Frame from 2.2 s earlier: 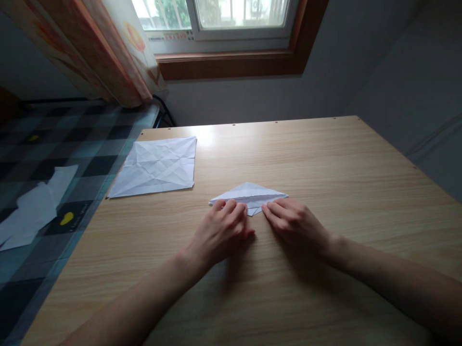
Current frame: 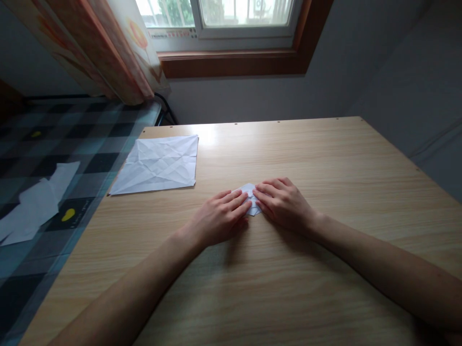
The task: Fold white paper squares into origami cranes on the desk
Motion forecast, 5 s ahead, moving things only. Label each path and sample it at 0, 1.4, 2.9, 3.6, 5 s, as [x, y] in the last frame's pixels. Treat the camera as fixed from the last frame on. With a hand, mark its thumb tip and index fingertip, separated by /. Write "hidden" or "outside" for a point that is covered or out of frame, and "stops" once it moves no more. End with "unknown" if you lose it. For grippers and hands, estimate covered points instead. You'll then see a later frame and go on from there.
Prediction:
left hand: [246, 218]/[251, 206] [242, 206]/[242, 204] [240, 208]/[239, 211] [242, 216]/[243, 215] [242, 210]/[241, 213]
right hand: [258, 200]/[253, 195] [257, 205]/[260, 192] [260, 199]/[259, 206] [262, 210]/[263, 217] [258, 206]/[263, 210]

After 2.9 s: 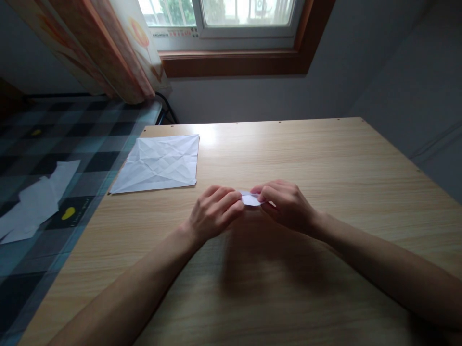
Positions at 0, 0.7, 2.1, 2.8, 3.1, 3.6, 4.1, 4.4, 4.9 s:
left hand: [241, 208]/[240, 211] [243, 216]/[244, 214] [243, 210]/[241, 213] [245, 214]/[241, 218] [245, 212]/[243, 216] [246, 207]/[243, 213] [247, 207]/[242, 211] [235, 209]/[242, 211] [252, 231]/[261, 218]
right hand: [261, 199]/[260, 206] [263, 210]/[264, 217] [259, 205]/[264, 210] [260, 216]/[269, 221] [260, 213]/[269, 220] [261, 206]/[266, 212] stops

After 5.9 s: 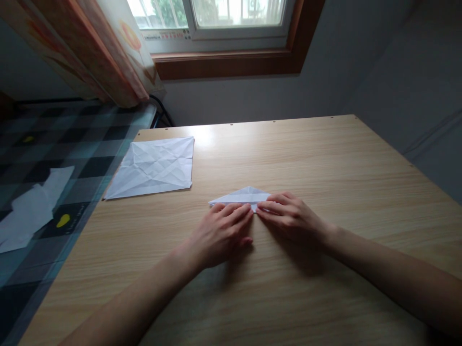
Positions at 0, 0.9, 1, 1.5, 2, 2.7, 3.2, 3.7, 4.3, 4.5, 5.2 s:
partly folded white paper crane: [250, 200] [251, 202] [251, 202] [252, 204] [252, 205] [251, 205] [249, 205] [247, 209] [246, 209] [245, 209] [251, 207]
left hand: [251, 238]/[254, 215] [249, 222]/[253, 210] [248, 222]/[253, 209] [248, 221]/[252, 209] [247, 220]/[251, 208] [245, 220]/[248, 211] [240, 210]/[242, 201] [237, 203]/[240, 207] [232, 206]/[234, 207] [229, 209]/[234, 203] [243, 220]/[250, 210]
right hand: [269, 216]/[255, 216] [260, 202]/[254, 196] [256, 196]/[248, 189] [253, 195]/[251, 199] [256, 199]/[253, 203] [255, 200]/[253, 202] [255, 199]/[252, 202] [254, 201]/[249, 204] [257, 202]/[249, 205] [257, 202]/[249, 204] [264, 203]/[251, 201]

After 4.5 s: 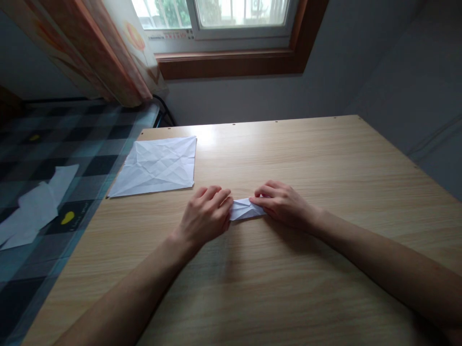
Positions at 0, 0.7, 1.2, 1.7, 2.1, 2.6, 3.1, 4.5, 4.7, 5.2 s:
partly folded white paper crane: [247, 209] [253, 207] [256, 206] [251, 206] [251, 207] [246, 206] [247, 202] [256, 204] [256, 200] [251, 192]
left hand: [231, 208]/[236, 202] [245, 219]/[251, 210] [242, 219]/[249, 210] [241, 221]/[249, 207] [247, 232]/[250, 199] [245, 228]/[246, 196] [235, 208]/[230, 181] [241, 212]/[249, 202] [242, 208]/[248, 198] [251, 203]/[236, 198]
right hand: [259, 202]/[251, 203] [266, 202]/[252, 201] [279, 200]/[269, 199] [262, 216]/[249, 207] [266, 220]/[254, 209] [262, 227]/[250, 212] [263, 221]/[253, 209] [261, 204]/[263, 199] [260, 202]/[264, 196] [254, 195]/[261, 186]

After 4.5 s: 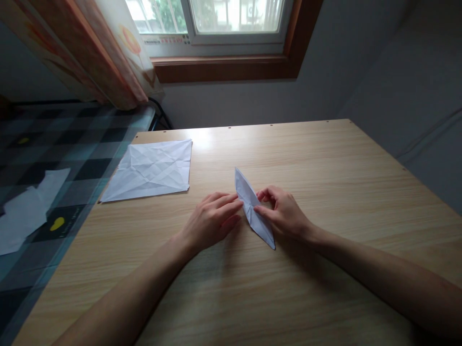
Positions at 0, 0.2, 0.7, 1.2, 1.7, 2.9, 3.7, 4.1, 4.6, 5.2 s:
partly folded white paper crane: [251, 208] [251, 203] [246, 196] [244, 185] [246, 186] [245, 183] [241, 184] [237, 183] [241, 191] [245, 198]
left hand: [236, 216]/[245, 206] [237, 212]/[243, 201] [246, 207]/[231, 201] [243, 188]/[230, 181] [243, 189]/[233, 182] [244, 191]/[248, 200] [242, 187]/[243, 192] [248, 193]/[243, 187] [246, 190]/[246, 189] [243, 187]/[243, 188]
right hand: [256, 207]/[259, 202] [255, 205]/[259, 200] [249, 199]/[256, 190] [248, 187]/[253, 183] [249, 190]/[255, 185] [252, 196]/[245, 190] [251, 194]/[256, 181] [252, 193]/[245, 191] [248, 190]/[253, 186] [248, 189]/[251, 190]

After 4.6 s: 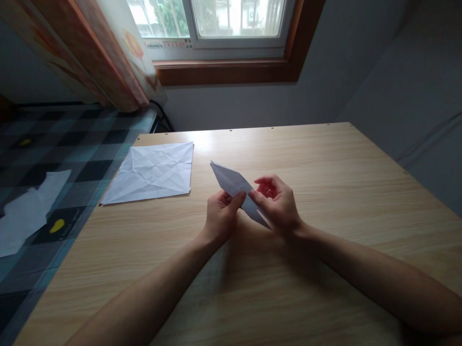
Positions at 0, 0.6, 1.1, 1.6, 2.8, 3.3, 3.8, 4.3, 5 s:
partly folded white paper crane: [243, 194] [247, 201] [251, 197] [251, 200] [249, 205] [255, 209] [244, 190] [248, 203] [252, 204]
left hand: [248, 193]/[248, 192] [245, 190]/[245, 191] [244, 190]/[234, 194] [245, 191]/[231, 191] [235, 185]/[230, 188] [249, 199]/[242, 190] [249, 194]/[241, 196] [246, 191]/[240, 197] [249, 198]/[242, 193]
right hand: [250, 193]/[254, 189] [250, 192]/[253, 193] [254, 187]/[258, 187] [253, 189]/[255, 185] [248, 206]/[254, 207] [271, 214]/[273, 217] [261, 177]/[270, 157] [251, 194]/[256, 200] [253, 195]/[257, 199]

